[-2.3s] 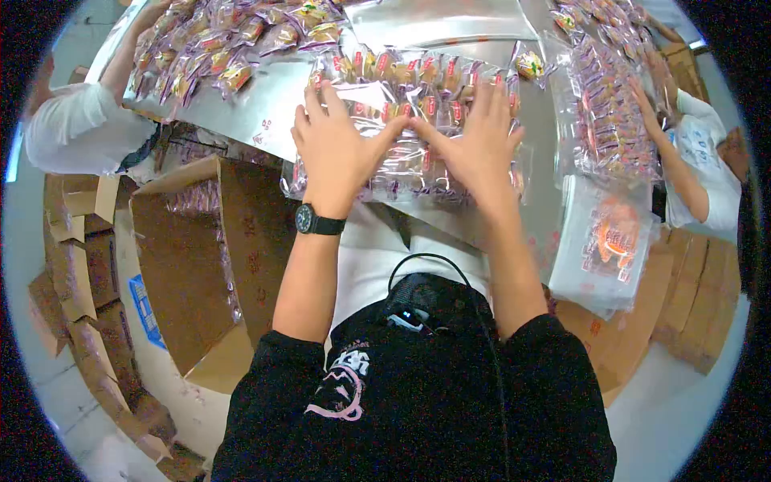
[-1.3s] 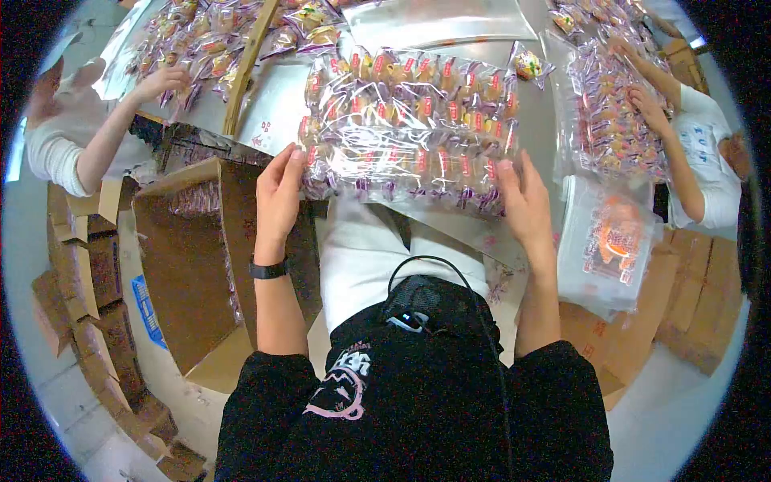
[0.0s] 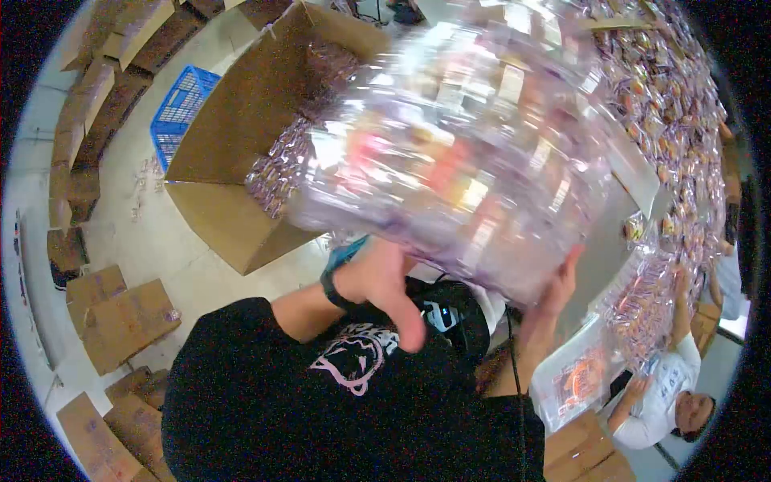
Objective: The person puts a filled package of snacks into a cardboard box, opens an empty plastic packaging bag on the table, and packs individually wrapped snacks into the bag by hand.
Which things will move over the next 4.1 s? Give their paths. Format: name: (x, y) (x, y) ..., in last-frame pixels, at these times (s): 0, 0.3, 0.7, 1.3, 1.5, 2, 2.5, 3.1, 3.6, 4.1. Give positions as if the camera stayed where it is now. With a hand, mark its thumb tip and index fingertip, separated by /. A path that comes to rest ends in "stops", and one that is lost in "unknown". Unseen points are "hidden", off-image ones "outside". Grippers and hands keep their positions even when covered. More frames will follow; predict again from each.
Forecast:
clear package filled with wrapped snacks: (458, 151) (315, 115) (248, 138) (315, 91) (326, 89) (318, 94) stops
clear plastic bag with orange logo: hidden hidden hidden hidden hidden hidden hidden hidden (619, 133) (650, 140)
left hand: (422, 299)/(428, 175) (261, 180)/(266, 138) (171, 139)/(194, 126) (298, 80)/(300, 86) (338, 96)/(314, 102) (376, 50)/(370, 39) (558, 155)/(570, 129) (556, 150)/(558, 130) stops
right hand: (573, 251)/(557, 227) (491, 175)/(459, 152) (509, 167)/(513, 157) (511, 171)/(510, 165) (511, 170)/(510, 165) (512, 176)/(518, 164) (598, 232)/(614, 226) (601, 145)/(610, 127) (627, 132)/(636, 126) (698, 113)/(701, 112)

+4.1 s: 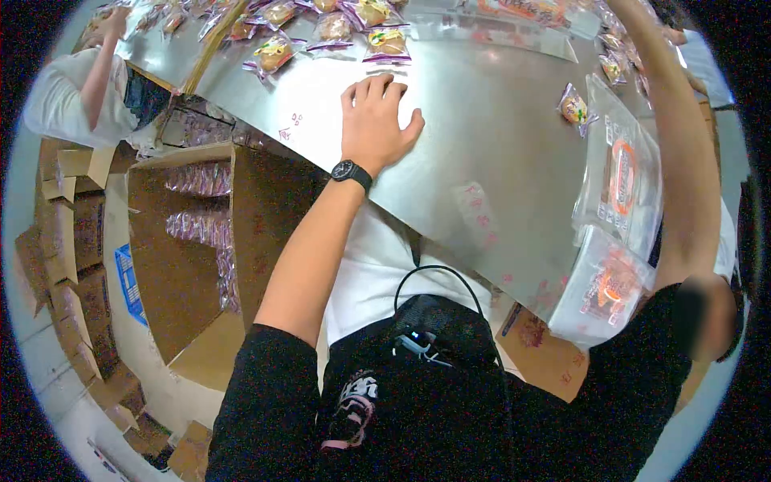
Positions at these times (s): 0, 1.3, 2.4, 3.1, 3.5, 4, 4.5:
clear plastic bag with orange logo: (524, 10) (471, 173) (405, 174) (419, 186) (427, 191) stops
left hand: (416, 114)/(402, 90) (378, 220)/(378, 191) (385, 204)/(372, 171) (463, 194)/(449, 146) (458, 184)/(446, 148) (456, 184)/(447, 151) (455, 184)/(447, 156)
right hand: outside (488, 307)/(489, 290) (463, 249)/(472, 224) (504, 245)/(514, 218) (512, 243)/(524, 219) stops

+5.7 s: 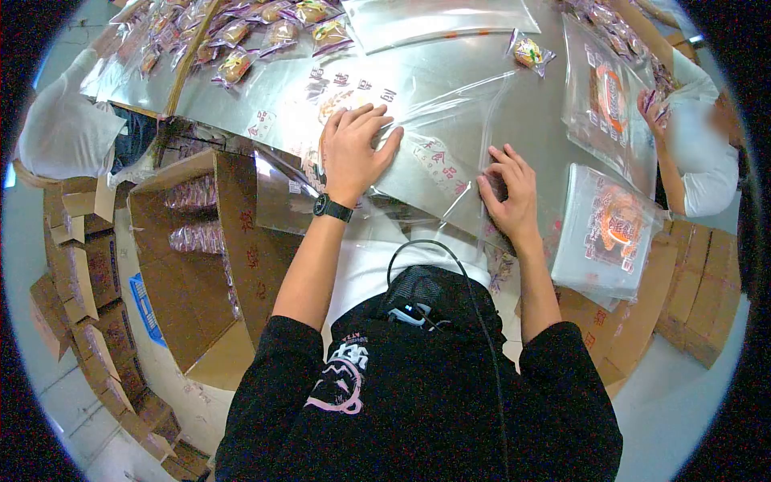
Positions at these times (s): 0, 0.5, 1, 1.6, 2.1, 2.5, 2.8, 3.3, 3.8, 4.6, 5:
clear plastic bag with orange logo: (376, 145) (360, 166) (403, 145) (403, 153) (373, 154) (386, 146) (440, 127) (452, 132) (445, 132) (460, 138) (445, 125)
small cake in purple-edged wrapper: (529, 52) (529, 52) (529, 52) (522, 49) (322, 25) (443, 50) (591, 133) (540, 206) (487, 231) (468, 223) (477, 181)
small cake in purple-edged wrapper: hidden hidden hidden hidden hidden hidden (525, 120) (502, 200) (451, 219) (438, 207) (432, 202)
left hand: (399, 134)/(390, 119) (384, 138)/(368, 100) (337, 92)/(329, 77) (415, 147)/(404, 114) (409, 145)/(397, 114) (406, 145)/(399, 116) (431, 104)/(431, 76) (456, 100)/(436, 66) (409, 210)/(402, 197) (424, 194)/(418, 183) (398, 197)/(392, 177)
right hand: (484, 180)/(491, 170) (447, 181)/(446, 147) (469, 192)/(476, 159) (516, 54)/(530, 36) (316, 37)/outside outside (544, 124)/(571, 97) (505, 208)/(533, 187) (466, 225)/(482, 192) (462, 233)/(456, 189) (446, 207)/(461, 150)

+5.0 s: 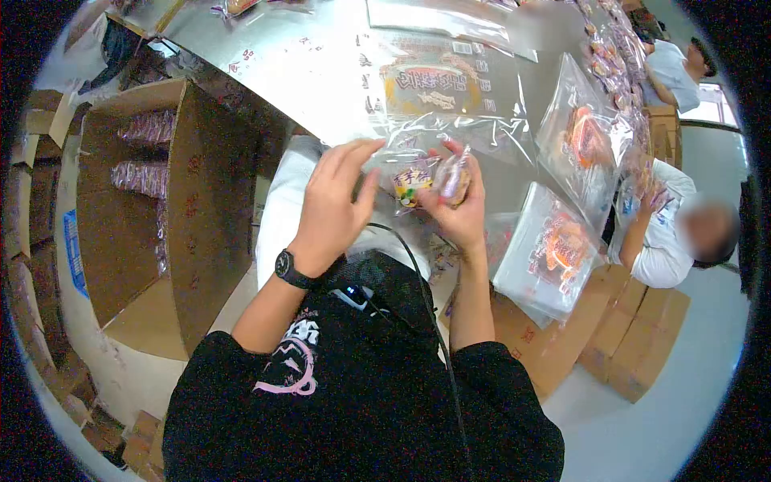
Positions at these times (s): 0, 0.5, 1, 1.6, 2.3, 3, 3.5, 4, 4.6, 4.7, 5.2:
clear plastic bag with orange logo: (443, 114) (426, 111) (427, 124) (408, 121) (424, 123) (421, 113) (422, 122) (410, 114) (412, 111) (409, 110) (398, 120)
small cake in purple-edged wrapper: (453, 176) (456, 166) (441, 251) (465, 147) (416, 198) (395, 169) (431, 144) (373, 135) (365, 123) (359, 122) (321, 103)
small cake in purple-edged wrapper: (413, 184) (405, 168) (416, 197) (421, 138) (428, 152) (478, 136) stops
left hand: (379, 171)/(380, 149) (370, 167)/(372, 143) (359, 149)/(361, 139) (332, 134)/(299, 107) (386, 161)/(388, 152) (379, 190)/(387, 168) (388, 213)/(394, 193) (392, 214)/(402, 194) (398, 215)/(410, 193) (396, 213)/(408, 192) (409, 213)/(415, 193)
right hand: (420, 193)/(445, 143) (421, 173)/(447, 135) (419, 221)/(447, 216) (434, 148)/(460, 111) (410, 204)/(427, 157) (387, 181)/(407, 130) (408, 163)/(435, 120) (377, 165)/(406, 125) (374, 155)/(388, 115) (371, 154)/(382, 115) (324, 127)/(331, 86)

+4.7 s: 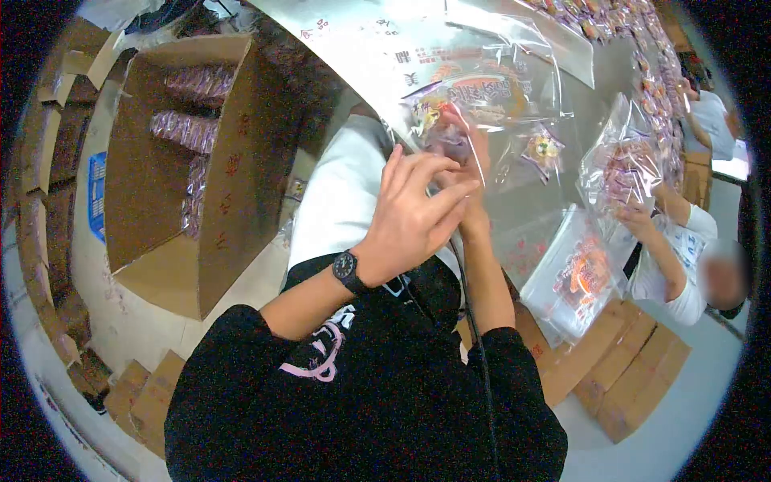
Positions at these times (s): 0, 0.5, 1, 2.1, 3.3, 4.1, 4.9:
clear plastic bag with orange logo: (482, 108) (469, 116) (463, 106) (449, 101) (450, 106) (440, 104) (440, 105)
small cake in purple-edged wrapper: (429, 111) (394, 85) (397, 78) (361, 51) (361, 37) (361, 57) (341, 40)
small cake in purple-edged wrapper: (542, 148) (542, 148) (542, 148) (542, 148) (542, 148) (506, 111) (402, 48)
left hand: (454, 203)/(471, 185) (468, 206)/(478, 187) (383, 77)/(320, 67) (403, 61)/(384, 47) (394, 56)/(398, 44) (381, 57)/(345, 49) (367, 45)/(335, 36)
right hand: (435, 144)/(453, 108) (395, 108)/(408, 71) (397, 88)/(408, 59) (393, 77)/(401, 47) (399, 84)/(404, 48) (477, 135)/(509, 103) (402, 73)/(407, 39)

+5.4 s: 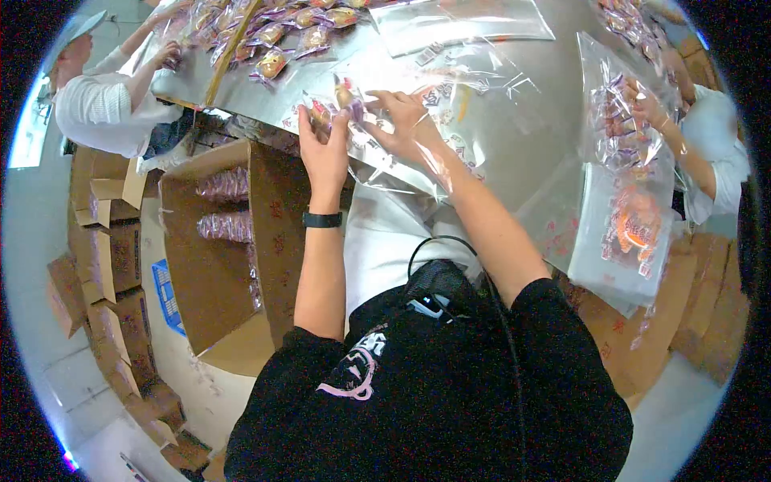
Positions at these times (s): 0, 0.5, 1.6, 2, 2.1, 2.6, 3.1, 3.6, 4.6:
clear plastic bag with orange logo: (428, 127) (423, 139) (449, 133) (457, 133) stops
small cake in purple-edged wrapper: (318, 116) (324, 118) (366, 134) stops
small cake in purple-edged wrapper: (348, 98) (355, 109) (384, 114) stops
left hand: (345, 114)/(299, 108) (340, 127)/(304, 116) (388, 218)/(364, 191) (406, 203)/(371, 170) (405, 199)/(373, 169) (395, 185)/(375, 171) (392, 175)/(378, 160) (391, 173)/(380, 160) (394, 180)/(376, 166)
right hand: (367, 121)/(367, 103) (374, 114)/(365, 96) (489, 162)/(492, 139) (559, 148)/(573, 126) (512, 104)/(527, 71) (303, 70)/(297, 16) (315, 49)/(297, 19) (317, 47)/(294, 15) (298, 50)/(299, 20)

